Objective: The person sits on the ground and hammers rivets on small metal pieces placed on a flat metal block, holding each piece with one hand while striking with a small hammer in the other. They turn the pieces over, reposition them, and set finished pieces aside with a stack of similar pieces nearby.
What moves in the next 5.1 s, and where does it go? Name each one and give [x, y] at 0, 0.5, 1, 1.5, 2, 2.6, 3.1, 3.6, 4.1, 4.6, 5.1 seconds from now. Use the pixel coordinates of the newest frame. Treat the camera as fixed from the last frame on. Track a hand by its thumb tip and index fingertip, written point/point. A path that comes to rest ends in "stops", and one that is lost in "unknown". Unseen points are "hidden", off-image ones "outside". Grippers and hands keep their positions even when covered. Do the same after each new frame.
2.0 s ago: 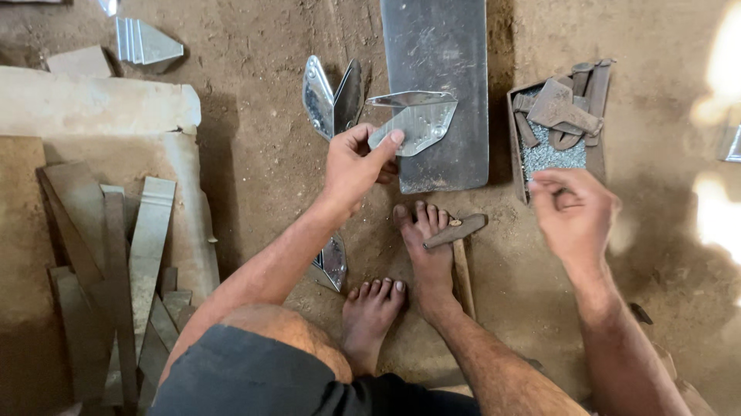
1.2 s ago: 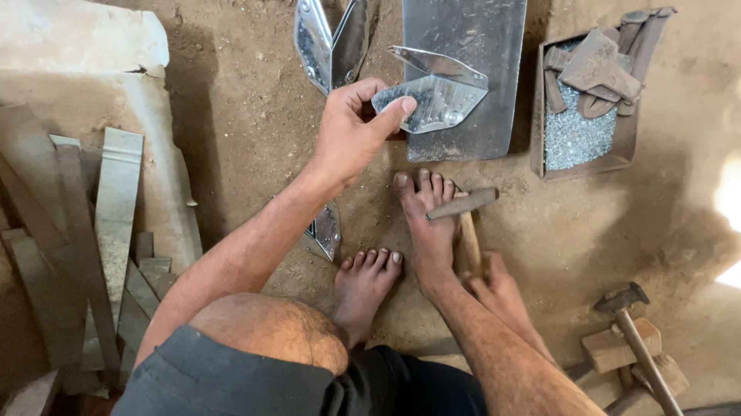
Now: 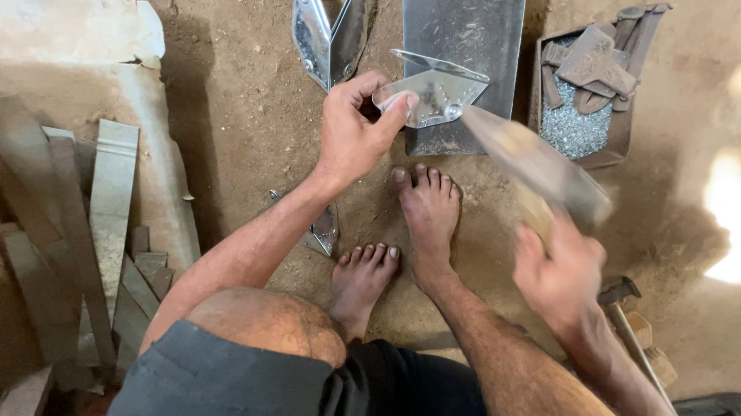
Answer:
small wooden-handled hammer: [536, 179] [625, 223] [512, 221] [466, 206] stops
folded shiny metal piece: [437, 89] [437, 80] [435, 76] [328, 232] [313, 217] stops
folded shiny metal piece: hidden hidden hidden hidden hidden [322, 48] [313, 68] [302, 105] [303, 119] [361, 205] [339, 196]
left hand: [410, 97]/[386, 115] [410, 88]/[393, 106] [413, 87]/[396, 72] [333, 209]/[318, 208] [326, 117]/[301, 0] [323, 103]/[311, 19] [304, 138]/[289, 51] [291, 139]/[283, 87] [313, 136]/[308, 126] [366, 214]/[364, 133] [357, 207]/[362, 138]
right hand: [521, 221]/[536, 221] [571, 280]/[566, 279] [507, 250]/[519, 248] [418, 181]/[451, 165] [393, 178]/[423, 164] [393, 181]/[424, 166] [470, 141]/[478, 129] [475, 203]/[482, 192] [432, 209]/[435, 192] [364, 254]/[355, 171] [345, 237]/[330, 161]

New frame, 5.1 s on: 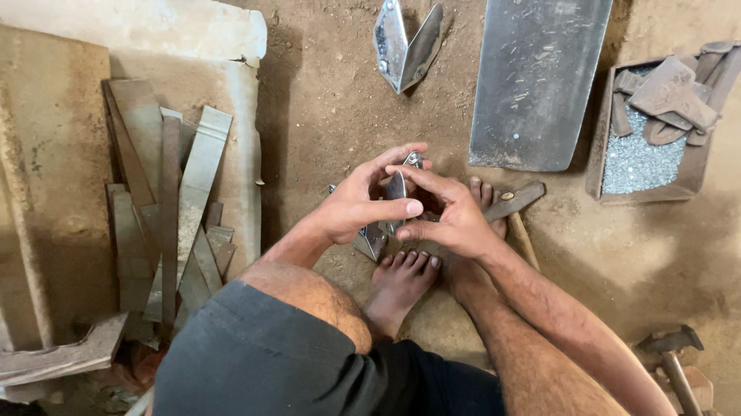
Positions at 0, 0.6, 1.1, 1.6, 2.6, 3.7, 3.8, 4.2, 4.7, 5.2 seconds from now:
small wooden-handled hammer: [515, 217] [515, 217] [515, 217] [512, 222] [606, 232] [528, 235] stops
folded shiny metal piece: [396, 199] [398, 200] [299, 105] [516, 72] [536, 110] [516, 100] [513, 98] [475, 93] [469, 92] [469, 87]
left hand: [413, 210]/[423, 148] [410, 212]/[427, 156] [320, 84]/[296, 52] [508, 72]/[509, 14] [488, 132]/[507, 92] [493, 108]/[458, 48] [505, 111]/[478, 83] [467, 102]/[459, 93] [467, 104]/[463, 101] [464, 90]/[469, 94]
right hand: [397, 237]/[392, 166] [403, 232]/[399, 174] [424, 170]/[428, 152] [512, 261]/[529, 248] [580, 273]/[585, 261] [537, 262]/[542, 261] [594, 216]/[590, 224] [610, 154]/[620, 159] [622, 157]/[629, 161] [490, 127]/[511, 116]

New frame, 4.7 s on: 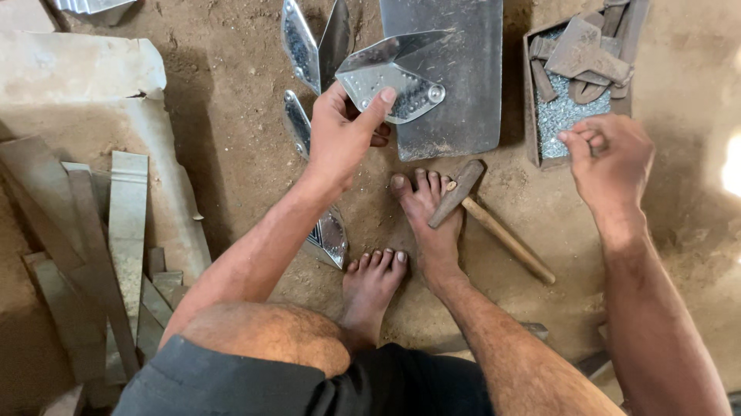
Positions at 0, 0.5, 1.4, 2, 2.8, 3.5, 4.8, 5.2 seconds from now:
small wooden-handled hammer: [475, 210] [475, 210] [536, 179] [508, 160] [498, 217] [483, 207] [524, 173] [563, 206]
folded shiny metal piece: [391, 79] [389, 76] [398, 87] [400, 88] [404, 65] [405, 59] [424, 88] [422, 85]
left hand: [391, 91]/[388, 88] [382, 78]/[391, 81] [398, 91]/[398, 87] [399, 93]/[399, 87] [393, 95]/[342, 18] [377, 79]/[373, 86] [410, 102]/[394, 112] [410, 97]/[394, 110]
right hand: [555, 116]/[562, 119] [413, 114]/[431, 98] [534, 230]/[543, 208] [528, 224]/[545, 218] [508, 244]/[517, 240] [584, 120]/[586, 126] [537, 249]/[550, 230] [544, 235]/[553, 230]

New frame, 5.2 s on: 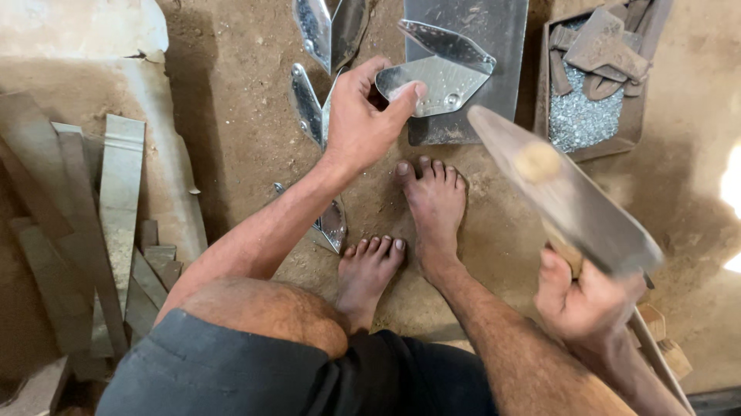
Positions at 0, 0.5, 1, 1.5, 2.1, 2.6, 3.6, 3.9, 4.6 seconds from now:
small wooden-handled hammer: [562, 202] [500, 137] [606, 288] [484, 208] [478, 222] [478, 222] [478, 222] [478, 222] [502, 212]
folded shiny metal piece: [438, 72] [437, 73] [432, 64] [391, 60] [323, 214] [318, 234] stops
folded shiny metal piece: [313, 106] [313, 106] [313, 106] [313, 106] [313, 106] [327, 90] [463, 38] [456, 41] [475, 68]
left hand: [420, 86]/[403, 98] [421, 87]/[406, 99] [415, 75]/[396, 88] [407, 88]/[385, 35] [340, 190]/[314, 163] [320, 103]/[314, 47] [426, 44]/[421, 11] [423, 47]/[418, 8] [436, 82]/[437, 47]
right hand: [540, 229]/[549, 226] [528, 219]/[550, 222] [614, 313]/[597, 287] [501, 239]/[506, 232] [403, 181]/[409, 174] [458, 119]/[457, 106] [458, 125]/[471, 117] [446, 99]/[461, 93] [519, 260]/[528, 243]

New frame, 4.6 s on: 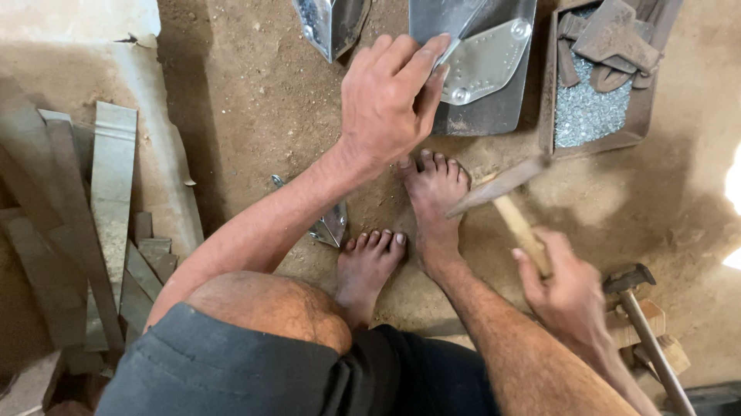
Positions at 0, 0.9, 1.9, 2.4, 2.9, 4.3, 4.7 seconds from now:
small wooden-handled hammer: [502, 202] [548, 159] [487, 194] [487, 194] [487, 194] [508, 157] [586, 251]
folded shiny metal piece: [480, 55] [480, 50] [444, 35] [420, 29] [422, 35] [408, 76] [393, 94]
left hand: [440, 71]/[441, 35] [441, 70]/[447, 34] [427, 57]/[416, 48] [397, 43]/[402, 47] [397, 45]/[405, 44] [400, 70]/[399, 81] [391, 79]/[389, 90]
right hand: [518, 249]/[527, 233] [499, 186]/[506, 169] [586, 124]/[589, 127] [563, 99]/[574, 112] [483, 201]/[508, 196] [523, 221]/[538, 218] [484, 283]/[508, 262]

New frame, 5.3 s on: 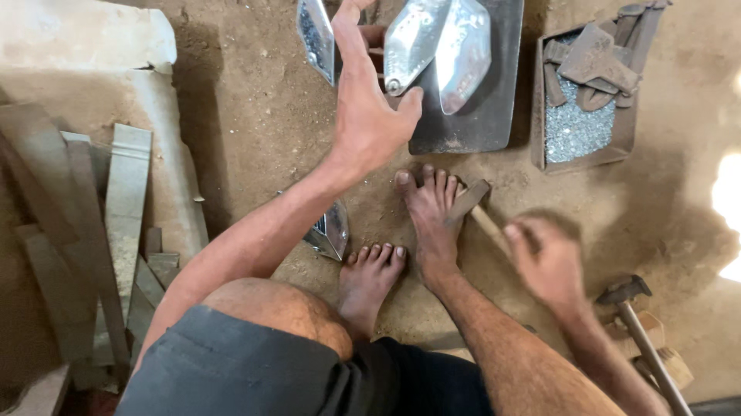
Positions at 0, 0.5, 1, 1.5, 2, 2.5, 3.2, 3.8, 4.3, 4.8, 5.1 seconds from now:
small wooden-handled hammer: [480, 216] [474, 210] [474, 210] [474, 210] [478, 210] [538, 163] [537, 164] [566, 166] [492, 122] [635, 297] [491, 175]
folded shiny metal piece: [438, 49] [400, 81] [425, 48] [422, 42] [430, 72] [433, 73] [431, 67] [432, 62] [427, 64] stops
left hand: [409, 81]/[369, 6] [385, 92]/[377, 105] [401, 59]/[395, 72] [398, 54]/[392, 70] [408, 82]/[403, 93] [409, 79]/[400, 92] [408, 75]/[393, 90] [409, 69]/[397, 84] [407, 70]/[396, 82] stops
right hand: [515, 219]/[522, 218] [538, 133]/[541, 140] [585, 116]/[584, 113] [438, 107]/[466, 98] [487, 240]/[501, 230] [532, 216]/[545, 199] [520, 202]/[536, 193] [530, 197]/[538, 186] [511, 197]/[526, 193] [547, 223]/[559, 197] [495, 213]/[515, 215]

